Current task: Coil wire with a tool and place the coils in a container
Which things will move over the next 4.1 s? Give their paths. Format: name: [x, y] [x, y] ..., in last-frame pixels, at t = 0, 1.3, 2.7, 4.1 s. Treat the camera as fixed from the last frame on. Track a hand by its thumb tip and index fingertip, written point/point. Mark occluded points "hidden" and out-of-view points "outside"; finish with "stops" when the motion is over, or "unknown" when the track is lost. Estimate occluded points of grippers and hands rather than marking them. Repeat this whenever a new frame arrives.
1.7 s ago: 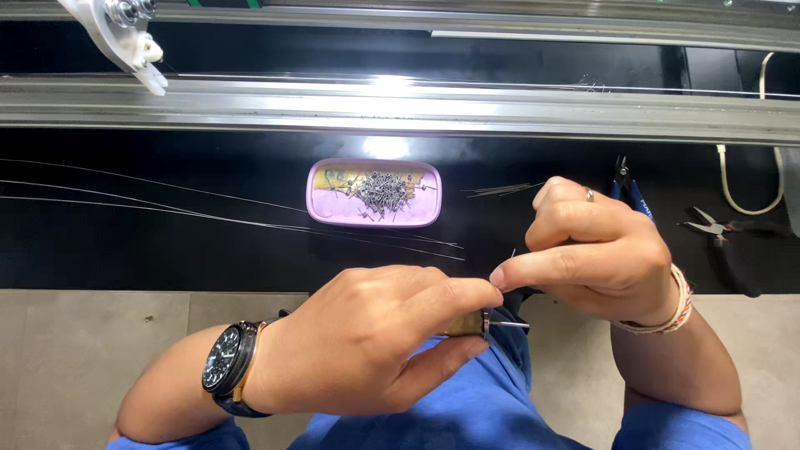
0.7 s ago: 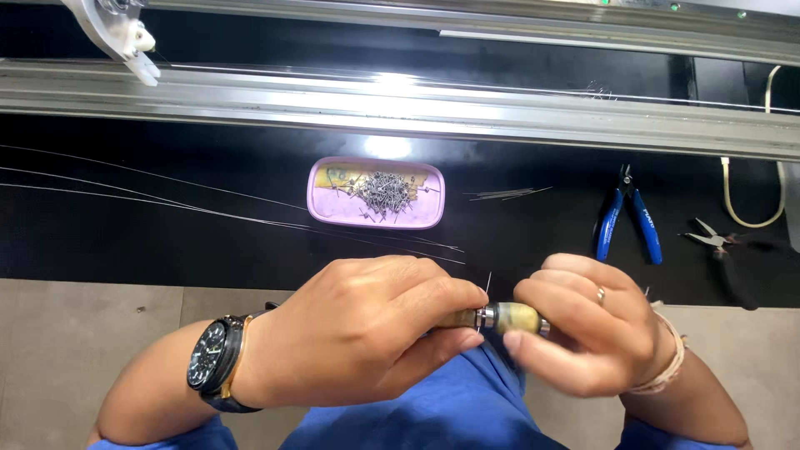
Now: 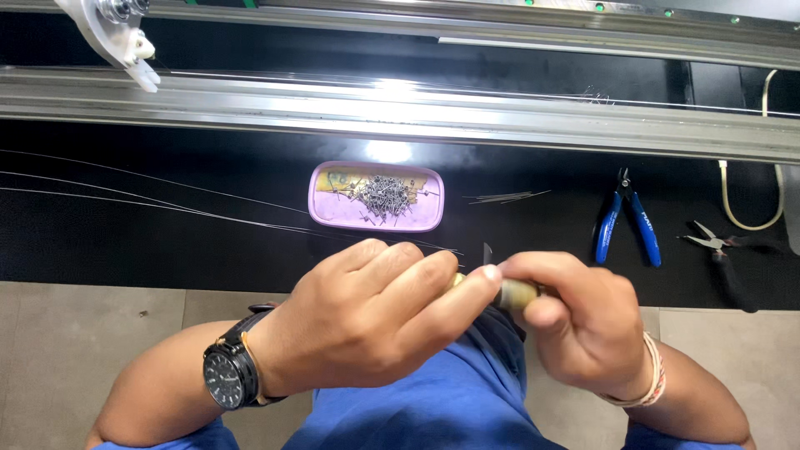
wooden-handled mandrel tool with steel pin: [460, 283] [412, 251] [413, 267] [440, 294]
wooden winding tool with metal collar: [516, 295] [558, 236] [542, 199] hidden
left hand: [465, 303]/[488, 274] [415, 262]/[433, 245] [424, 282]/[440, 230] [463, 321]/[475, 266]
right hand: [539, 313]/[509, 270] [559, 248]/[565, 224] [518, 205]/[520, 191] [560, 241]/[538, 252]

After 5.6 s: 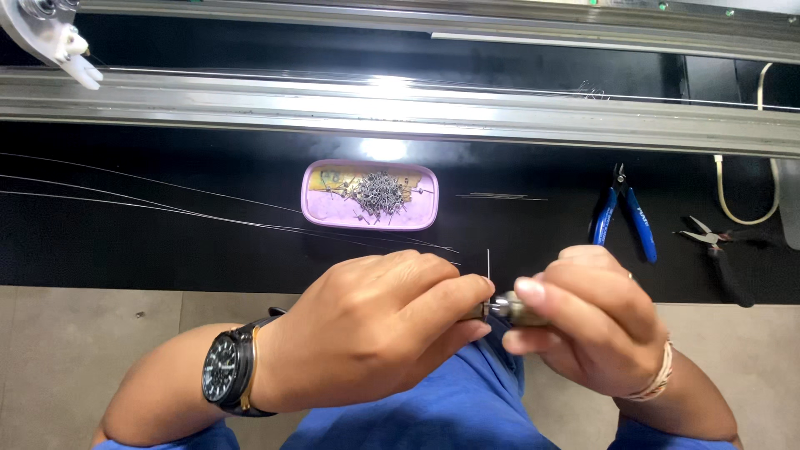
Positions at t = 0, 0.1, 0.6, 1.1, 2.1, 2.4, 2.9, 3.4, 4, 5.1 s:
wooden-handled mandrel tool with steel pin: [472, 311] [466, 309] [460, 292] [460, 275] [457, 270] [362, 225] [349, 229] [414, 274] [409, 279] [468, 328]
wooden winding tool with metal collar: [525, 309] [521, 306] [519, 301] [513, 287] [513, 269] [581, 209] hidden hidden hidden hidden
short wire piece: [489, 271] [489, 275] [475, 270] [473, 268] [469, 264] hidden hidden hidden hidden hidden
short wire piece: hidden hidden hidden hidden hidden hidden hidden [499, 215] [492, 224] [523, 273]
left hand: [481, 323]/[476, 293] [477, 325]/[478, 291] [466, 298]/[486, 284] [464, 289]/[478, 271] [458, 280]/[445, 263] [366, 228]/[390, 222] [367, 228]/[396, 193] [433, 294]/[446, 238] [430, 299]/[443, 244] [485, 358]/[500, 303]
right hand: [515, 341]/[526, 286] [499, 334]/[512, 328] [556, 324]/[501, 294] [557, 292]/[495, 289] [509, 292]/[513, 236] [558, 214]/[562, 185] [518, 195]/[512, 194] [523, 192]/[521, 195] [504, 264]/[509, 219] [527, 277]/[509, 287]

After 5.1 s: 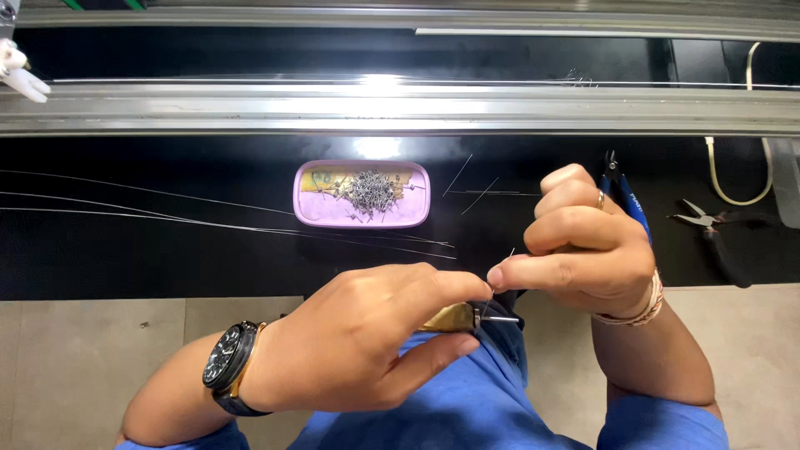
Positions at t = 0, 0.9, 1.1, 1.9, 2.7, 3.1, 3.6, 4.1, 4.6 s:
wooden-handled mandrel tool with steel pin: [452, 318] [450, 292] [453, 295] [453, 297] [445, 260] [446, 263] [442, 260] [319, 215] hidden
wooden winding tool with metal collar: hidden [524, 277] [527, 285] [506, 299] [490, 270] [499, 275] [512, 258] hidden hidden
short wire piece: [506, 262] [464, 246] [464, 249] [479, 320] hidden hidden [452, 255] hidden hidden
left hand: [471, 347]/[482, 292] [459, 306]/[462, 267] [462, 310]/[461, 270] [466, 319]/[464, 267] [444, 276]/[456, 258] [449, 279]/[460, 258] [446, 273]/[431, 251] [310, 219]/[360, 190] [366, 235]/[384, 197]
right hand: [509, 266]/[493, 277] [514, 290]/[517, 254] [519, 302]/[518, 262] [518, 337]/[501, 276] [494, 316]/[487, 266] [525, 310]/[485, 244] [510, 276]/[507, 231] [500, 210]/[496, 177] [504, 242]/[502, 208]

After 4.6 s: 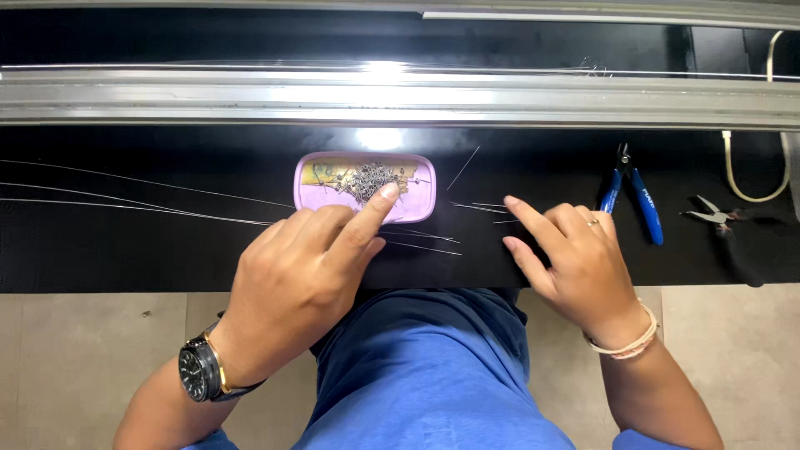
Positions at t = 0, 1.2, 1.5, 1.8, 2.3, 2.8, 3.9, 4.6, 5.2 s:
wooden-handled mandrel tool with steel pin: hidden [480, 325] [481, 328] [480, 327] [467, 316] [452, 311] [470, 274] [449, 266] [331, 209]
wooden winding tool with metal collar: hidden hidden hidden [565, 274] [538, 313] [505, 309] [507, 274] [511, 260] hidden
short wire piece: [508, 221] [531, 266] [518, 268] [498, 276] [475, 267] [476, 343] hidden [459, 259] hidden
left hand: [371, 232]/[390, 193] [497, 354]/[510, 300] [493, 349]/[507, 310] [489, 340]/[492, 305] [474, 320]/[474, 293] [464, 325]/[465, 284] [450, 282]/[471, 245] [440, 269]/[441, 253] [312, 214]/[381, 175]
right hand: [512, 239]/[510, 204] [537, 268]/[516, 280] [533, 270]/[506, 287] [519, 274]/[532, 253] [531, 345]/[526, 285] [516, 345]/[512, 289] [523, 291]/[504, 253] [506, 279]/[507, 229] [507, 256]/[496, 225]

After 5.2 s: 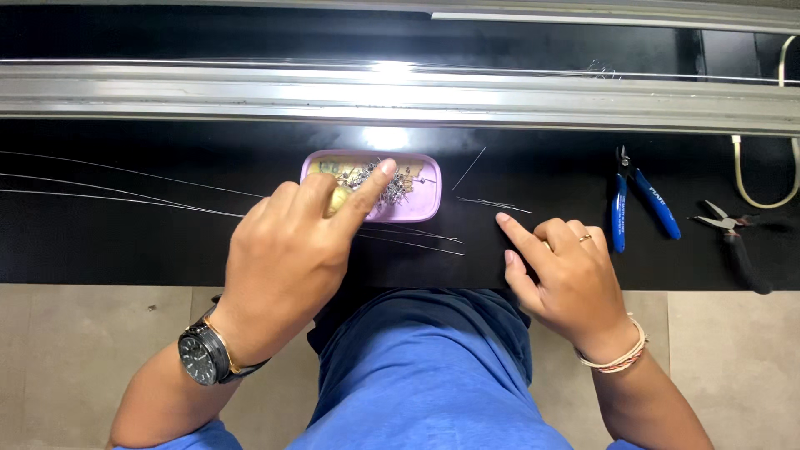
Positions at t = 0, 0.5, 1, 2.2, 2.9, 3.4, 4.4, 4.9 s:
wooden-handled mandrel tool with steel pin: [338, 199] [393, 215] [396, 247] [444, 296] [461, 316] [455, 300] [471, 273] [469, 270]
wooden winding tool with metal collar: hidden hidden [542, 241] hidden [549, 260] [533, 294] [508, 272] [507, 264]
short wire piece: hidden hidden [478, 210] [502, 280] [484, 264] [467, 251] hidden hidden
left hand: [319, 203]/[387, 165] [393, 219]/[402, 180] [408, 250]/[408, 216] [469, 327]/[475, 267] [471, 328]/[477, 292] [465, 309]/[463, 274] [456, 277]/[471, 246] [452, 274]/[470, 239]
right hand: [512, 252]/[501, 221] [515, 246]/[513, 212] [498, 247]/[496, 213] [527, 246]/[514, 254] [507, 266]/[508, 245] [527, 313]/[520, 259] [524, 290]/[507, 250] [529, 286]/[502, 245]

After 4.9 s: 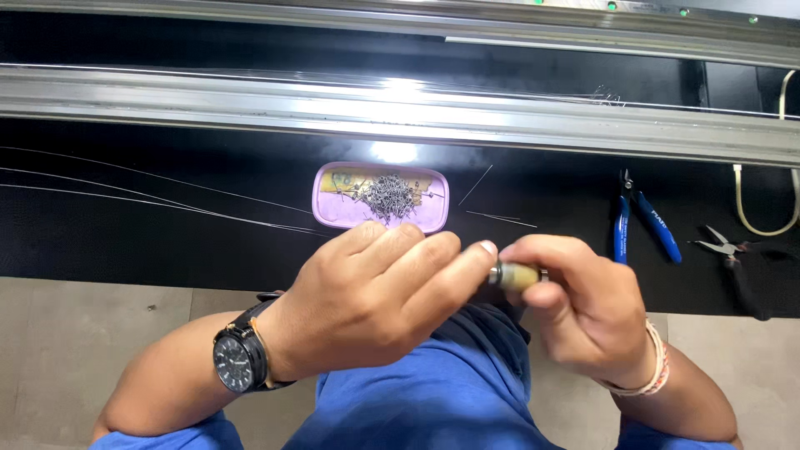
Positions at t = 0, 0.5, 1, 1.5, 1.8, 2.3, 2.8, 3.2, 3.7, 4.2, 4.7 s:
wooden-handled mandrel tool with steel pin: [483, 278] [481, 275] [383, 228] [395, 252] [403, 265] [460, 320] [469, 330] [483, 331] [474, 312] [488, 313] hidden
wooden winding tool with metal collar: [518, 275] [519, 279] [556, 267] hidden hidden hidden hidden hidden [539, 315] [528, 311] [517, 291]
short wire piece: [510, 221] [510, 221] [510, 220] [499, 285] [512, 311] [518, 309] [501, 288] [497, 281] [482, 269] [488, 263] hidden
left hand: [467, 281]/[484, 249] [463, 285]/[476, 260] [387, 233]/[411, 225] [368, 227]/[381, 180] [403, 274]/[420, 227] [479, 354]/[497, 292] [479, 354]/[497, 311] [485, 336]/[491, 310] [478, 319]/[475, 294] [483, 331]/[504, 274] [459, 296]/[485, 267]
right hand: [539, 296]/[513, 256] [543, 292]/[507, 273] [549, 266]/[535, 235] [512, 320]/[521, 285] [545, 303]/[534, 306] [554, 263]/[533, 268] [532, 263]/[505, 273] [528, 280]/[514, 270] [530, 333]/[531, 282] [558, 336]/[511, 304] [533, 315]/[508, 282]

